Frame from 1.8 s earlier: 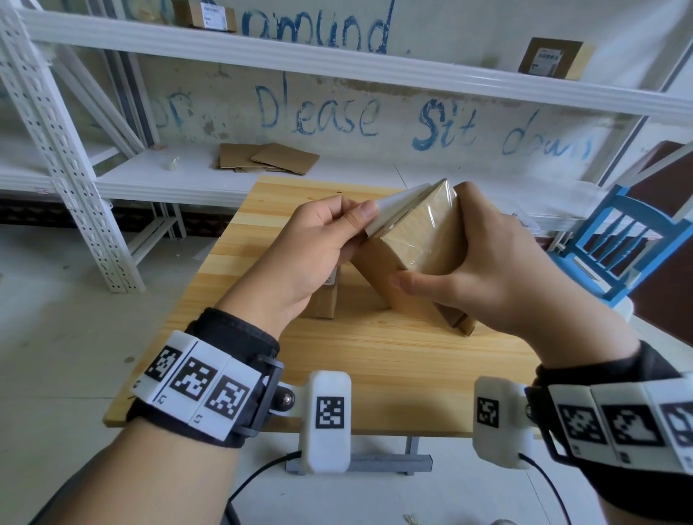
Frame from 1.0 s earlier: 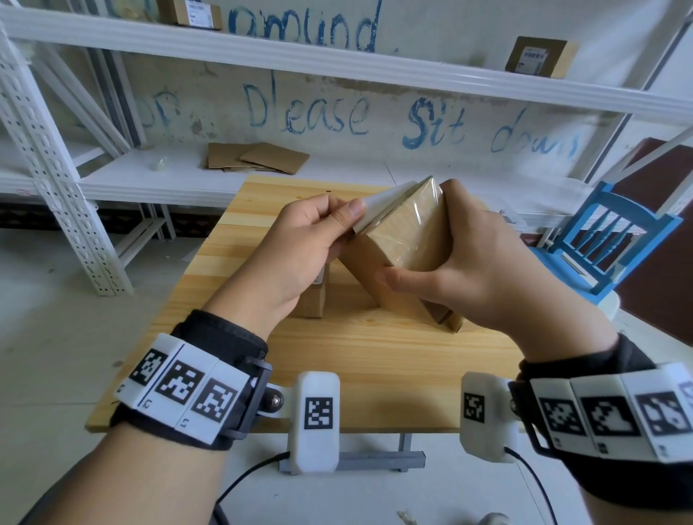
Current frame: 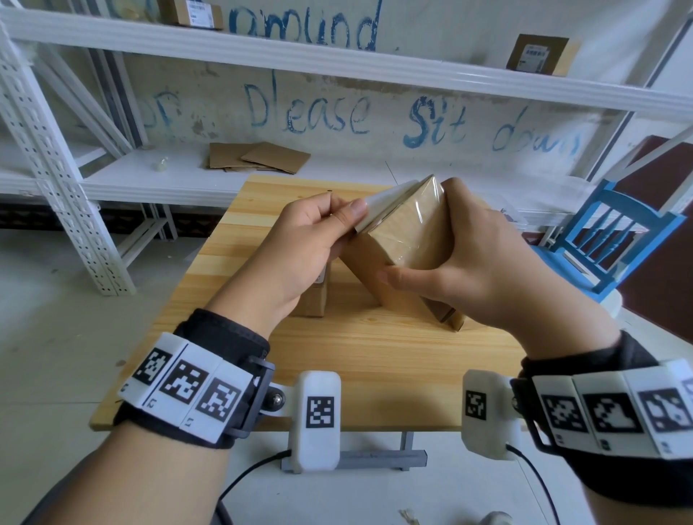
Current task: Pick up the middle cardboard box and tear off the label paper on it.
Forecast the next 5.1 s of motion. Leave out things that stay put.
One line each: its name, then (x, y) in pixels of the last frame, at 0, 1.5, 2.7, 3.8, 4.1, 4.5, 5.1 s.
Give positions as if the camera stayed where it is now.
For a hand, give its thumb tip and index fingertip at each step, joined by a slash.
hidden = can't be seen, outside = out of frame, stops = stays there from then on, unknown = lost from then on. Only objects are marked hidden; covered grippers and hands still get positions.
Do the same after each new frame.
white label paper: (383, 202) (382, 204) (386, 205) (373, 223) stops
left hand: (365, 205)/(365, 225) (362, 203)/(365, 225) (363, 202)/(368, 227) (379, 226)/(368, 229) (375, 224)/(364, 230) (377, 220)/(368, 231) (377, 218)/(367, 232)
right hand: (382, 273)/(434, 226) (384, 279)/(429, 226) (390, 279)/(436, 229) (380, 314)/(412, 232) (385, 311)/(410, 229) (386, 310)/(408, 209) (388, 311)/(414, 225)

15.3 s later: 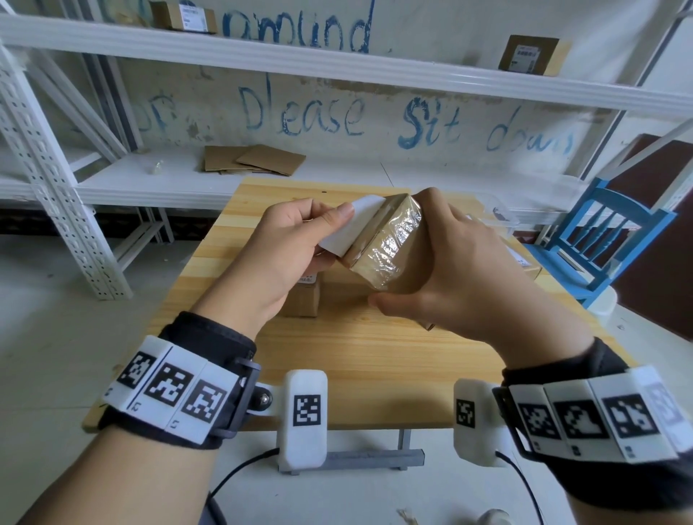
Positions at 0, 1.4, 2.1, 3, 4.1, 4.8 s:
left hand: (354, 208)/(346, 226) (346, 200)/(342, 249) (345, 201)/(339, 249) (342, 202)/(352, 236) (342, 204)/(352, 239) (342, 205)/(355, 233)

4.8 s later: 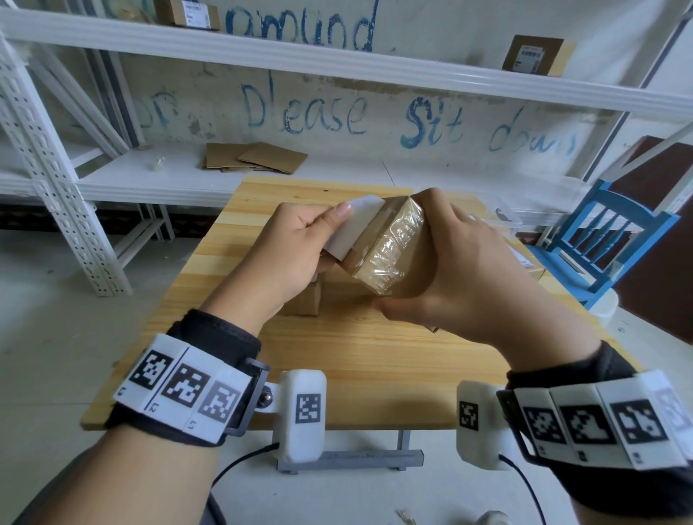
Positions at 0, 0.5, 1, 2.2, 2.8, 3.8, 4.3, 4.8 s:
left hand: (345, 203)/(358, 232) (347, 205)/(363, 226) (344, 207)/(363, 212) (341, 208)/(359, 222) (340, 207)/(358, 224) (339, 207)/(357, 221) stops

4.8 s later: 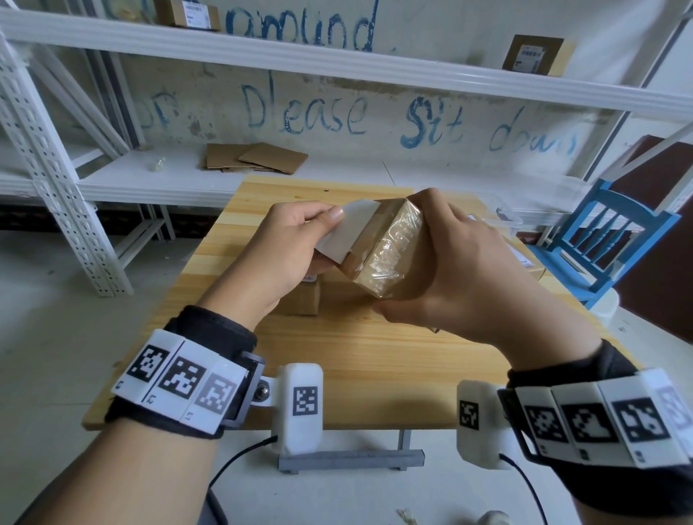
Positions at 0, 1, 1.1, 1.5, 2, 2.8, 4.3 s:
white label paper: (346, 229) (346, 228) (346, 228) (352, 225) (356, 225) (358, 222) (353, 223)
left hand: (337, 208)/(356, 218) (335, 209)/(354, 223) (335, 208)/(354, 223) (342, 206)/(362, 204) (353, 212)/(362, 194) (346, 205)/(348, 197) (339, 203)/(335, 204)
right hand: (374, 313)/(403, 224) (376, 312)/(399, 223) (376, 313)/(399, 224) (380, 311)/(409, 225) (382, 306)/(414, 228) (382, 305)/(416, 229) (382, 305)/(412, 222)

